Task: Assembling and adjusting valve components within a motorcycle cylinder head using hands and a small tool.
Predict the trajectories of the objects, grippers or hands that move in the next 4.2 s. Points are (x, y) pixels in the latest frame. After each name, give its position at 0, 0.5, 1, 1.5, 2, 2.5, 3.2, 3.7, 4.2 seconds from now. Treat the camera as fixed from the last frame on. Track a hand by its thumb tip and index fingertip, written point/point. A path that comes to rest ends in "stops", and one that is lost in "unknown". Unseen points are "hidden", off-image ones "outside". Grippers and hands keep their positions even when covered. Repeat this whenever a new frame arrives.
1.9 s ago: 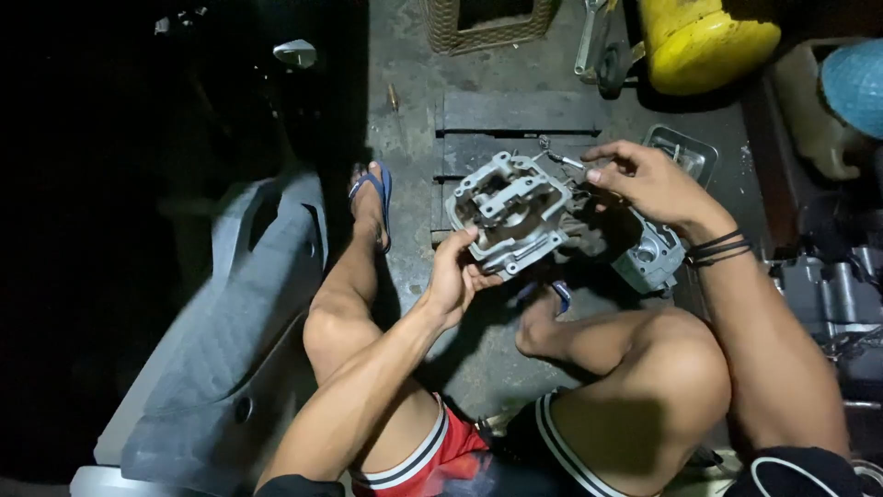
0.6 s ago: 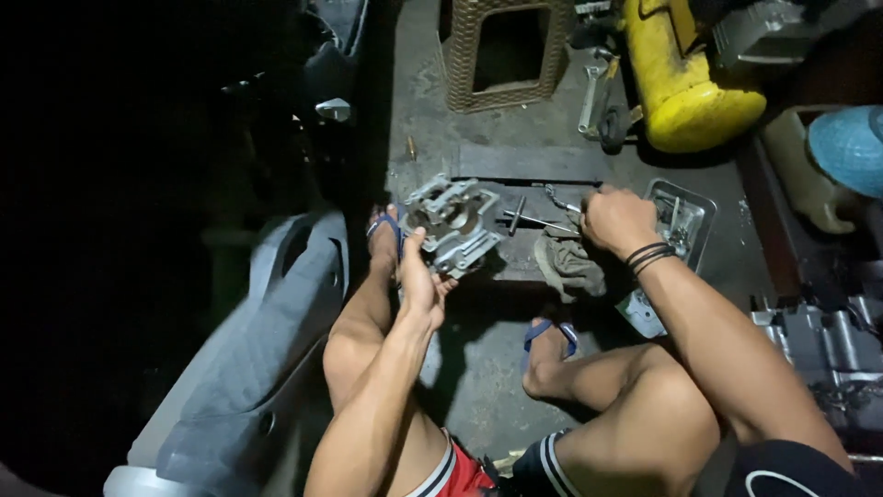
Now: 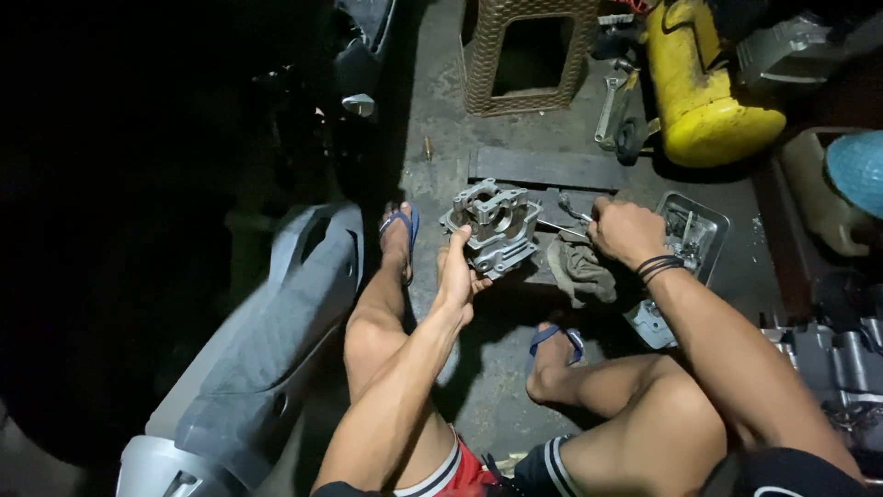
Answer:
grey metal motorcycle cylinder head: (493, 228) (498, 227) (506, 236) (509, 240) (511, 239) (510, 240) (513, 244) stops
small thin silver tool: (577, 214) (599, 199) (615, 178) (586, 208) (555, 238) (565, 233) (578, 263) (560, 266) (547, 269)
dirty grey rag: (581, 271) (585, 261) (590, 245) stops
left hand: (467, 225)/(466, 246) (468, 219)/(476, 241) (486, 227)/(471, 248) (492, 229)/(466, 238) (483, 220)/(460, 225) (486, 224)/(461, 221) (487, 237)/(471, 223) (491, 236)/(475, 221) (493, 241)/(476, 223)
right hand: (597, 226)/(607, 214) (618, 209)/(621, 206) (631, 188)/(628, 188) (619, 205)/(610, 203) (576, 235)/(579, 242) (586, 248)/(590, 248) (597, 267)/(591, 263) (573, 267)/(573, 264) (556, 269)/(557, 268)

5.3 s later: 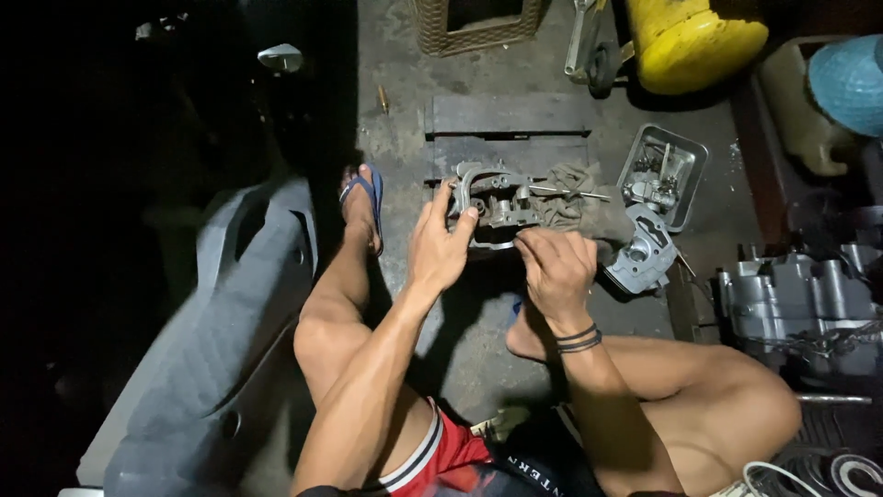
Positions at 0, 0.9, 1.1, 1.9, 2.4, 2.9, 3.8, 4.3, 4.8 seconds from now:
small thin silver tool: (508, 244) (518, 241) (512, 245) (511, 244) (508, 245) (511, 243) (529, 235) (552, 229) (579, 243)
left hand: (474, 212)/(453, 182) (474, 211)/(449, 184) (473, 212)/(452, 182) (469, 212)/(445, 185) (469, 213)/(445, 187) (467, 211)/(444, 186) (456, 205)/(446, 188) (457, 204)/(446, 185) (455, 198)/(441, 187)
right hand: (513, 238)/(520, 235) (528, 237)/(526, 232) (521, 237)/(520, 232) (522, 235)/(523, 229) (511, 239)/(512, 234) (516, 234)/(519, 231) (538, 230)/(549, 230) (565, 233)/(565, 224) (593, 252)/(596, 244)

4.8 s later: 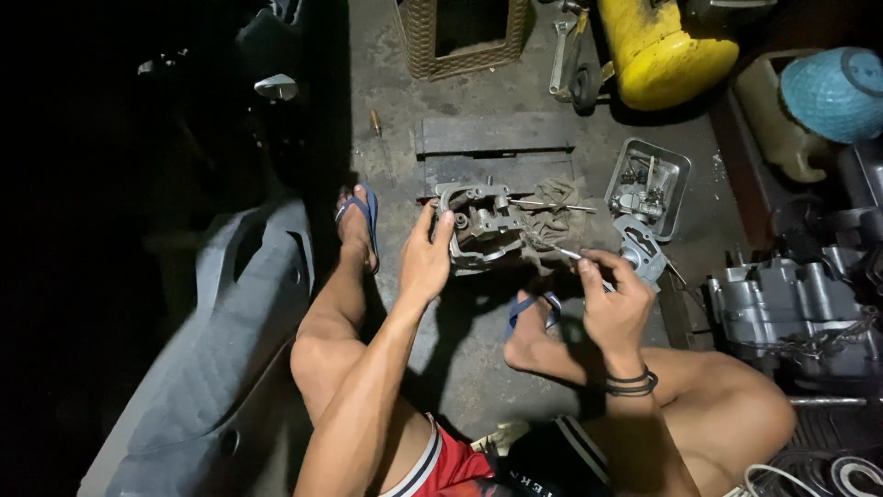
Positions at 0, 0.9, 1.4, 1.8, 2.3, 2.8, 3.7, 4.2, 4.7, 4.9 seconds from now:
small thin silver tool: (568, 254) (554, 220) (537, 211) (534, 215) (531, 216) (531, 217) (522, 226) (530, 221) (520, 224) (515, 225)
left hand: (449, 214)/(436, 204) (445, 189)/(434, 198) (449, 189)/(438, 200) stops
right hand: (583, 262)/(585, 254) (570, 220)/(566, 211) (548, 212)/(549, 203) (547, 215)/(546, 206) (542, 222)/(545, 213) (542, 223)/(546, 217) (527, 231)/(533, 222) (538, 227)/(543, 218) (521, 228)/(527, 219) (515, 232)/(521, 223)

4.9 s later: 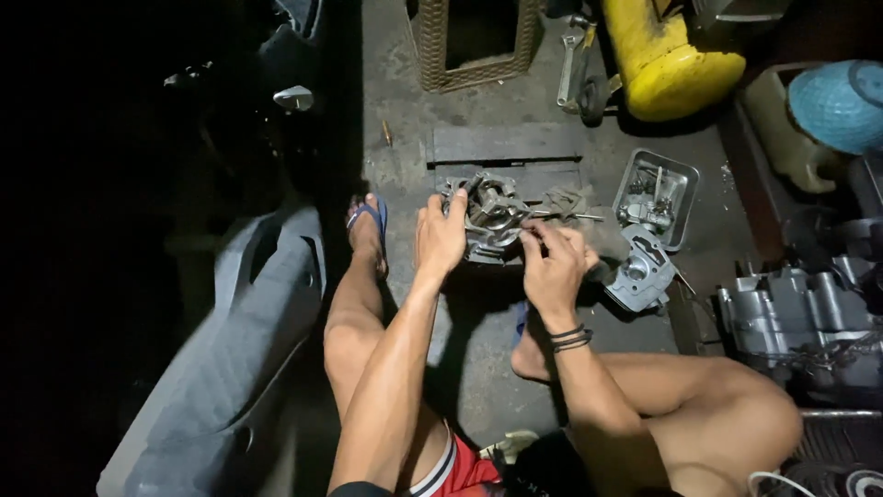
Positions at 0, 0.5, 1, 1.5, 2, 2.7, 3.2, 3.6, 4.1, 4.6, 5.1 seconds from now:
small thin silver tool: (520, 226) (527, 223) (541, 217) (519, 229) (529, 228) (552, 218) (552, 220) (544, 220) (548, 220) (529, 227) (545, 223)
right hand: (520, 233)/(526, 224) (537, 228)/(539, 219) (550, 226)/(555, 219) (522, 232)/(527, 226) (538, 231)/(542, 226) (573, 221)/(575, 212) (561, 224)/(562, 210) (556, 226)/(558, 212) (556, 227)/(561, 213) (539, 234)/(544, 221) (553, 230)/(556, 219)

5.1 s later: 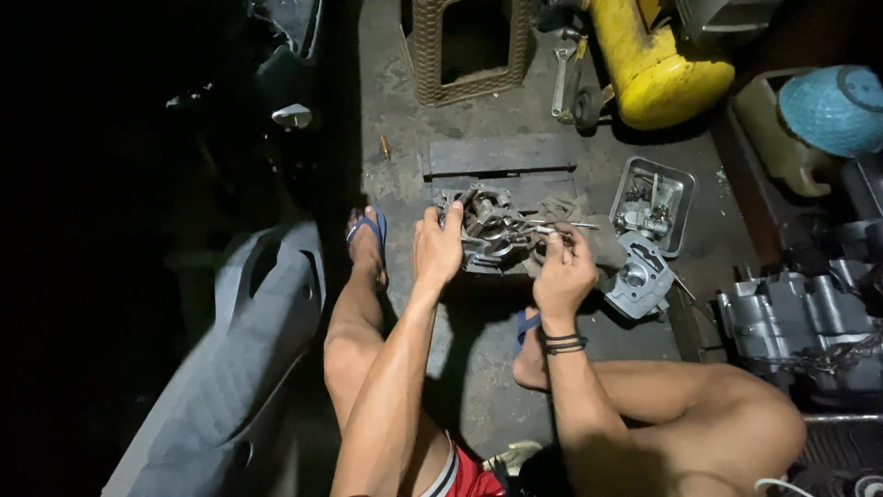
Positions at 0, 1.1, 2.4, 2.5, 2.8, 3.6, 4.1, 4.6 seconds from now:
small thin silver tool: (544, 229) (539, 231) (520, 232) (537, 226) (525, 232) stops
right hand: (551, 236)/(555, 225) (544, 237)/(553, 225) (524, 238)/(531, 227) (544, 233)/(553, 221) (529, 239)/(537, 228) (527, 239)/(535, 227) (539, 237)/(545, 229) (528, 239)/(535, 231)

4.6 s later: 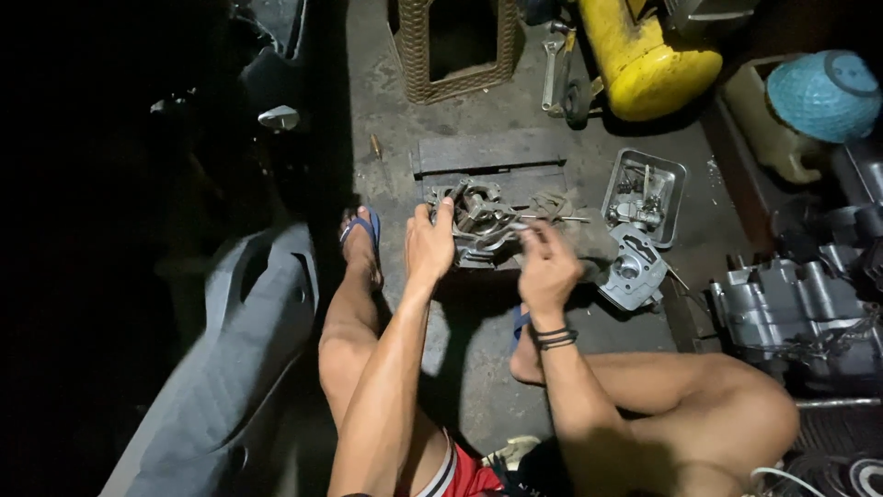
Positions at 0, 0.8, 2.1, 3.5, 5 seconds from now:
right hand: (521, 234)/(528, 225) (529, 237)/(533, 226) (513, 234)/(518, 225) (507, 240)/(511, 231) (512, 230)/(517, 224)

